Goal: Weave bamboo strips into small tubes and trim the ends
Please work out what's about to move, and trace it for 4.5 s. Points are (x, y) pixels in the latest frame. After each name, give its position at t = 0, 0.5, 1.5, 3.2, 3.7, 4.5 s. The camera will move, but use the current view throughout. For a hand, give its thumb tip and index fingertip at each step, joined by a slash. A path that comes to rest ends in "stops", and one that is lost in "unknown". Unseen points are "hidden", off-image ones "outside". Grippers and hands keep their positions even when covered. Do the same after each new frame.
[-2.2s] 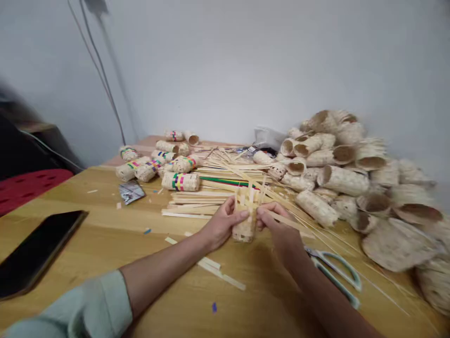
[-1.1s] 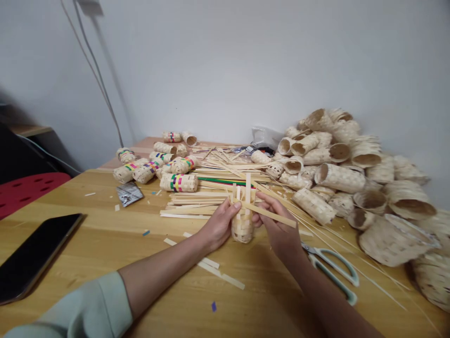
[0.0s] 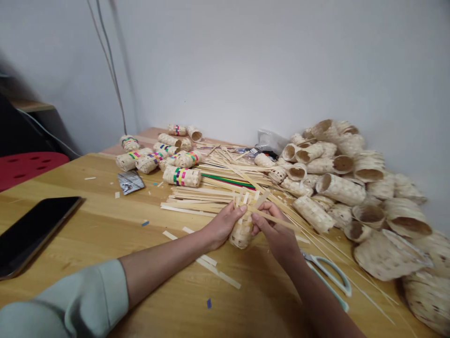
partly woven bamboo tube: (244, 224) (244, 228) (240, 227) (240, 217) (242, 224) (253, 219)
left hand: (249, 206)/(251, 209) (252, 207)/(255, 206) (245, 203)/(247, 208) (239, 197)/(251, 203) (238, 196)/(248, 202) (240, 198)/(243, 192)
right hand: (253, 213)/(256, 213) (254, 211)/(257, 217) (250, 215)/(251, 215) (255, 211)/(253, 216) (247, 213)/(253, 194) (251, 209)/(269, 189)

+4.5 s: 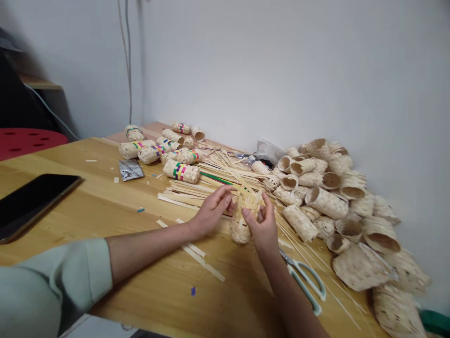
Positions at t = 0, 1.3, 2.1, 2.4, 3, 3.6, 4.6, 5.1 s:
partly woven bamboo tube: (244, 217) (246, 218) (248, 220) (249, 220) (251, 221) (250, 223) (253, 224) (259, 218)
left hand: (235, 195)/(237, 191) (239, 200)/(241, 201) (238, 191)/(246, 191) (248, 194)/(252, 193) (241, 202)/(245, 205) (235, 207)/(233, 210) (239, 207)/(248, 204) (244, 208)/(252, 200)
right hand: (243, 208)/(261, 193) (250, 208)/(262, 193) (256, 204)/(259, 192) (252, 207)/(258, 193) (250, 206)/(255, 191) (247, 208)/(250, 194) (257, 204)/(260, 191) (266, 201)/(265, 192)

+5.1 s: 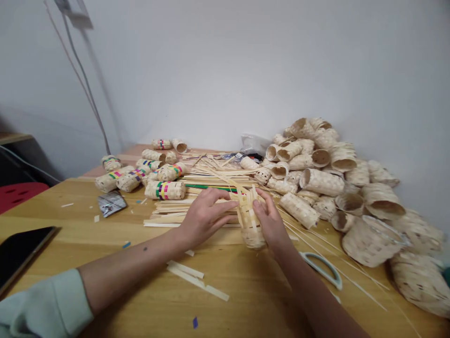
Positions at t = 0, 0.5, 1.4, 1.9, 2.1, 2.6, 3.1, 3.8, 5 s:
partly woven bamboo tube: (251, 221) (248, 218) (250, 224) (241, 224) stops
left hand: (232, 214)/(238, 204) (234, 218)/(233, 215) (235, 224)/(239, 227) (229, 228)/(234, 221) (229, 229)/(232, 222) (225, 218)/(233, 217) (238, 216)/(234, 216) (235, 206)/(230, 208) (233, 204)/(228, 206)
right hand: (254, 200)/(254, 190) (253, 209)/(261, 187) (253, 221)/(254, 201) (242, 222)/(242, 202) (241, 222)/(242, 203) (241, 218)/(243, 201) (238, 222)/(243, 202) stops

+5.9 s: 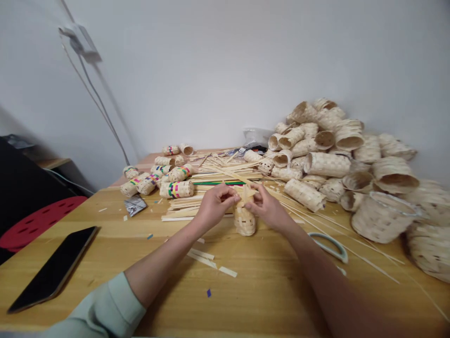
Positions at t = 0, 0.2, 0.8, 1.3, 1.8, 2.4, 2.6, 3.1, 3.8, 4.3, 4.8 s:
partly woven bamboo tube: (245, 211) (246, 212) (247, 211) (247, 211) (247, 212) (247, 213) (249, 211) (241, 203) (237, 206) stops
left hand: (239, 197)/(237, 202) (241, 197)/(239, 202) (242, 199)/(239, 201) (240, 199)/(237, 203) (241, 201)/(240, 202) (235, 210)/(231, 196) (249, 218)/(252, 191) (248, 205)/(242, 183) (248, 203)/(243, 187) (246, 201)/(242, 187) (250, 204)/(243, 186)
right hand: (244, 203)/(247, 188) (255, 189)/(255, 189) (252, 197)/(256, 201) (256, 191)/(255, 193) (253, 194)/(257, 198) (257, 192)/(260, 196) (258, 192)/(259, 195) (256, 189)/(260, 186) (248, 195)/(250, 197) (249, 192)/(251, 197) (245, 196)/(247, 200)

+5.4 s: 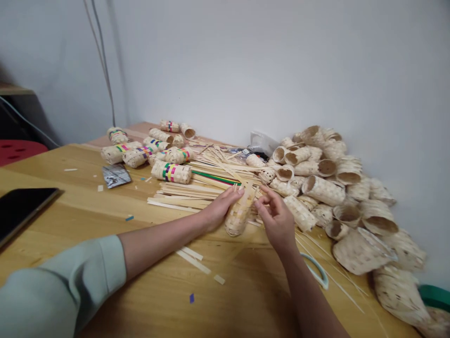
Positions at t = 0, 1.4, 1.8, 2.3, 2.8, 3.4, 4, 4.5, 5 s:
left hand: (246, 191)/(250, 191) (253, 217)/(247, 183) (253, 217)/(246, 182) (253, 214)/(248, 182) (251, 219)/(249, 182) (248, 201)/(250, 184) (243, 190)/(253, 190) (249, 202)/(253, 193) (251, 207)/(256, 200)
right hand: (257, 202)/(259, 186) (260, 205)/(259, 210) (262, 208)/(257, 213) (254, 209)/(256, 212) (256, 210)/(264, 224) (267, 200)/(278, 179) (255, 201)/(258, 187) (258, 200)/(262, 188) (266, 199)/(262, 199)

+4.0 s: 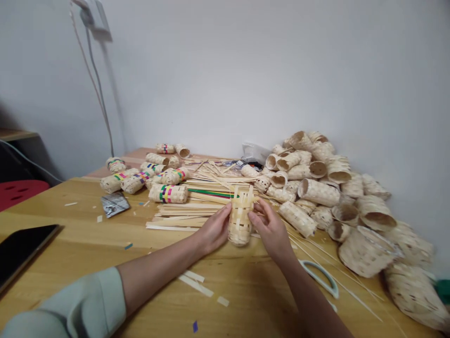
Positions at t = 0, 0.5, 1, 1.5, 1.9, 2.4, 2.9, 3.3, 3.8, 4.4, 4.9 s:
partly woven bamboo tube: (240, 218) (241, 222) (243, 227) (239, 226) (239, 227) (239, 227) (236, 220) (223, 206) (231, 205) (252, 212) (244, 213)
left hand: (236, 203)/(247, 201) (242, 214)/(247, 205) (245, 220)/(251, 211) (247, 219)/(248, 210) (247, 220)/(248, 212) (246, 220)/(248, 211) (232, 200)/(243, 205) (216, 191)/(235, 199) (220, 189)/(239, 195) (248, 222)/(248, 196) (248, 223)/(239, 197)
right hand: (249, 212)/(251, 198) (251, 211)/(255, 198) (258, 209)/(256, 210) (253, 213)/(251, 213) (253, 212)/(252, 214) (254, 213)/(254, 215) (256, 208)/(255, 200) (238, 221)/(238, 204) (233, 230)/(239, 198) (240, 223)/(244, 209) (240, 225)/(245, 208)

